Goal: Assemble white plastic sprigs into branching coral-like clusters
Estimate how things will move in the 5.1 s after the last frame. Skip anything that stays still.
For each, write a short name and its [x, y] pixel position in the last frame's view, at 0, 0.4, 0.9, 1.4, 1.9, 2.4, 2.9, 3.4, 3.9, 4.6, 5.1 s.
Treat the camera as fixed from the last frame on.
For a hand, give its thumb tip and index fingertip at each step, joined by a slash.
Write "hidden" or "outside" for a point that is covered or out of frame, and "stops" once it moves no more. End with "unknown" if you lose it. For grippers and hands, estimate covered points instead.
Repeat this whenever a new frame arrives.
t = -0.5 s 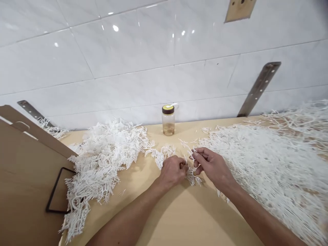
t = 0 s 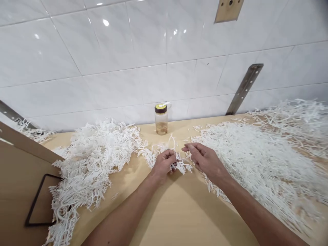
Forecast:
left hand: [181, 155]/[176, 159] [180, 151]/[176, 159] [180, 153]/[177, 159] [182, 160]/[176, 161] [183, 159]/[177, 165] [177, 158]/[177, 163] [178, 160]/[178, 164] stops

